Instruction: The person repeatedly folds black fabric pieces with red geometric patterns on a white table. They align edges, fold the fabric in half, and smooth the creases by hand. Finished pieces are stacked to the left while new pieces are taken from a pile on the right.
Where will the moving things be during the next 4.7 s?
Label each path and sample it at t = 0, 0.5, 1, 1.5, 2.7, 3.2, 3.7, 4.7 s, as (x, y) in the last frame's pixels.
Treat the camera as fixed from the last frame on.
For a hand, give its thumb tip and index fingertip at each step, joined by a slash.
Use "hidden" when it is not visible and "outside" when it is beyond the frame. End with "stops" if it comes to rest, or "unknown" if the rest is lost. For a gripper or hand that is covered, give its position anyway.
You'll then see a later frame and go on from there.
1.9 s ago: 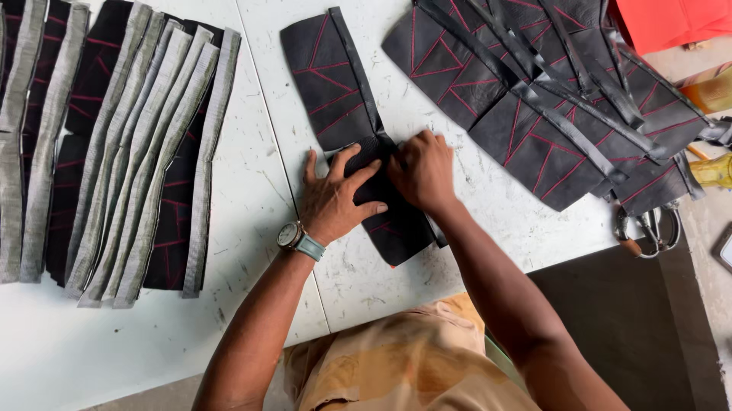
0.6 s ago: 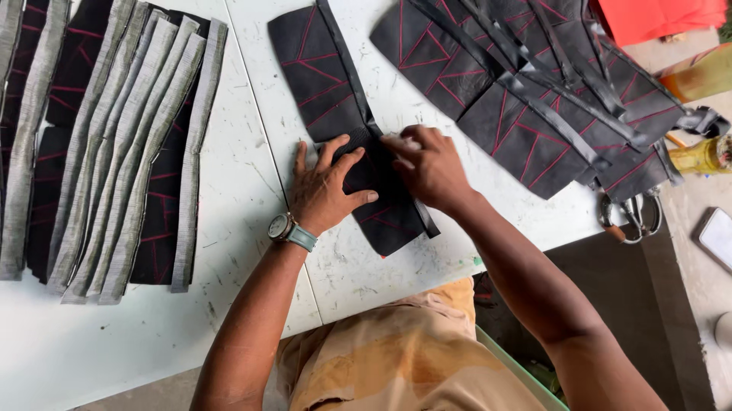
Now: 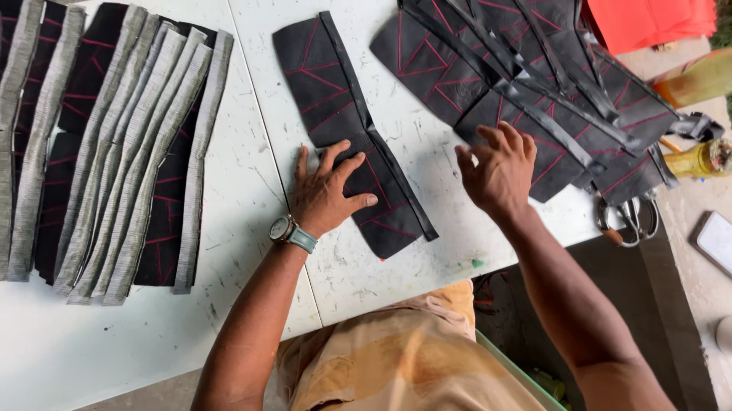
left hand: (374, 198)/(359, 154) (377, 204)/(360, 156) (370, 201)/(343, 147) (371, 197)/(339, 140) (370, 200)/(338, 141) (371, 197)/(339, 138) (373, 195)/(344, 138) (375, 193)/(344, 134)
right hand: (437, 151)/(446, 142) (476, 311)/(475, 294) (343, 138)/(342, 103) (360, 162)/(364, 124) (341, 62)/(347, 59) (301, 24)/outside (403, 186)/(407, 175) (419, 241)/(416, 214)

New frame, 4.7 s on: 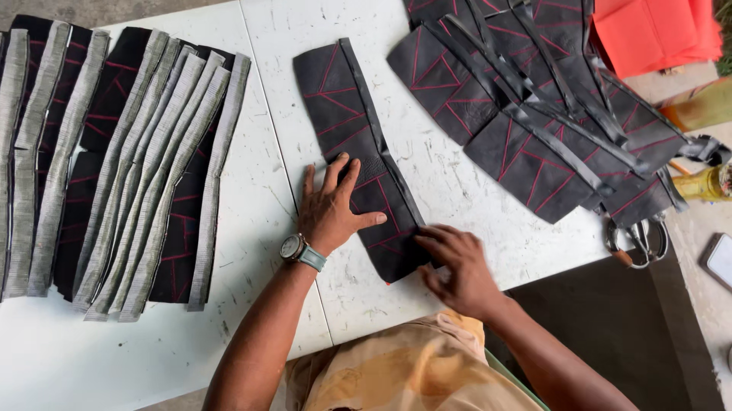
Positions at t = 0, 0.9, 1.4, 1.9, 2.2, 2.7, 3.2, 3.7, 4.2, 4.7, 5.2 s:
black red-stitched fabric panel with edge strip: (359, 162) (355, 160) (357, 160) (360, 166) (360, 162) (370, 175) (370, 197) (411, 230) (480, 116) stops
black red-stitched fabric panel with edge strip: (202, 176) (202, 176) (202, 176) (202, 176) (202, 176) (202, 176) (202, 176) (202, 176) (193, 186) (266, 218) (294, 213)
left hand: (385, 221)/(355, 164) (384, 219)/(354, 161) (384, 219)/(355, 163) (382, 218)/(354, 161) (382, 219)/(354, 162) (384, 222)/(355, 165) (385, 237)/(353, 181) (425, 274)/(389, 214) (222, 208)/(190, 192) (308, 243)/(291, 247) (381, 251)/(383, 233)
right hand: (430, 271)/(426, 243) (371, 133)/(380, 115) (385, 124)/(377, 97) (393, 168)/(393, 140) (427, 192)/(429, 167) (396, 176)/(397, 143) (440, 234)/(445, 214) (380, 202)/(389, 171) (477, 199)/(475, 194) (422, 216)/(429, 229) (409, 239)/(410, 242)

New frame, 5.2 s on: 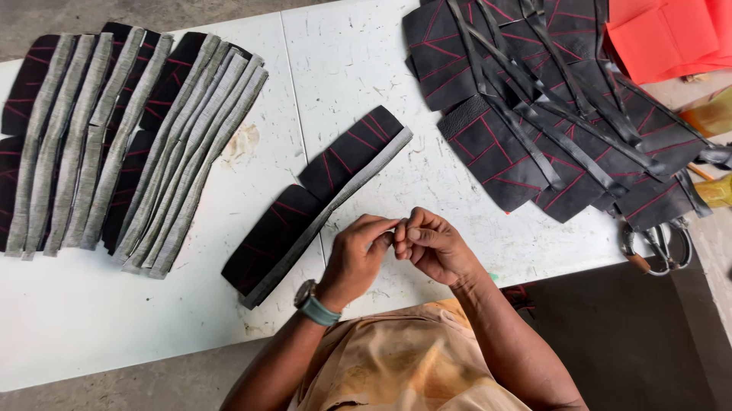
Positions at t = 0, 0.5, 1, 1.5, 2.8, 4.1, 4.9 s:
black red-stitched fabric panel with edge strip: (312, 199) (307, 201) (353, 192) (362, 198) (326, 254) (324, 274) (315, 275)
left hand: (388, 238)/(392, 222) (362, 194)/(360, 187) (334, 152)/(356, 137) (340, 165)/(350, 160) (410, 197)/(404, 198) (391, 205)/(380, 208) (386, 207)/(372, 209)
right hand: (415, 227)/(416, 230) (434, 192)/(443, 175) (375, 228)/(355, 175) (419, 261)/(412, 231) (402, 258)/(413, 214) (402, 253)/(412, 225) (431, 213)/(436, 185)

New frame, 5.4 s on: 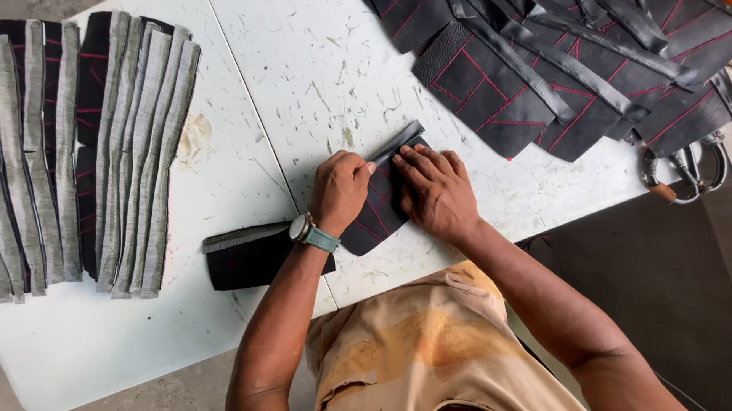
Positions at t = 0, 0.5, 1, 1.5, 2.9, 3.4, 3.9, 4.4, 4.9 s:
black red-stitched fabric panel with edge strip: (326, 237) (326, 242) (344, 233) (338, 232) (337, 216) (344, 211) (344, 208) (347, 207) (345, 201)
left hand: (372, 165)/(362, 172) (374, 166)/(361, 172) (368, 170)/(357, 175) (363, 167)/(351, 174) (339, 187)/(328, 191) (337, 184)/(299, 148) (333, 190)/(294, 151) (329, 192)/(295, 148) (329, 187)/(293, 143)
right hand: (409, 190)/(400, 156) (419, 183)/(404, 144) (399, 193)/(392, 158) (396, 200)/(376, 165) (376, 197)/(357, 164) (374, 199)/(351, 166) (418, 151)/(400, 116) (431, 141)/(420, 108) (374, 164)/(369, 160)

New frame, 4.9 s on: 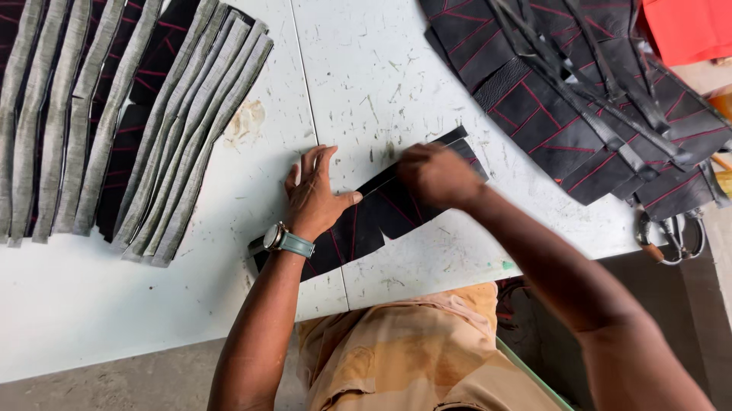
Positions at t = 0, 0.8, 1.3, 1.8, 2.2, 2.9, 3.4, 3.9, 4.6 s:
left hand: (358, 198)/(333, 148) (371, 234)/(368, 214) (370, 240)/(376, 216) (387, 246)/(378, 218) stops
right hand: (409, 184)/(404, 179) (451, 182)/(452, 177) (443, 179)/(441, 173) (417, 187)/(415, 180) (387, 184)/(395, 179) (466, 166)/(472, 163) (388, 191)/(384, 182) (413, 209)/(412, 183) (478, 198)/(479, 174)

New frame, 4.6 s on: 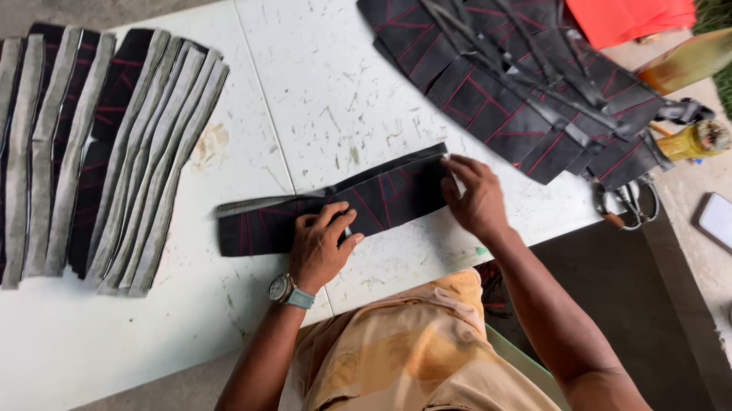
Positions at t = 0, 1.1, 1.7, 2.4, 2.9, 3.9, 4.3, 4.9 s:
black red-stitched fabric panel with edge strip: (340, 215) (341, 215) (359, 200) (350, 207) (350, 204) stops
left hand: (360, 237)/(352, 214) (359, 239)/(353, 214) (320, 212)/(313, 209) (325, 217)/(318, 219) (326, 206)/(318, 203) (328, 199)/(317, 203) (323, 200)/(316, 202) (325, 195)/(309, 198)
right hand: (440, 186)/(437, 163) (384, 148)/(389, 147) (380, 162)/(368, 144) (350, 154)/(348, 117) (381, 171)/(373, 142) (350, 238)/(337, 208) (350, 239)/(337, 209) (357, 249)/(349, 223)

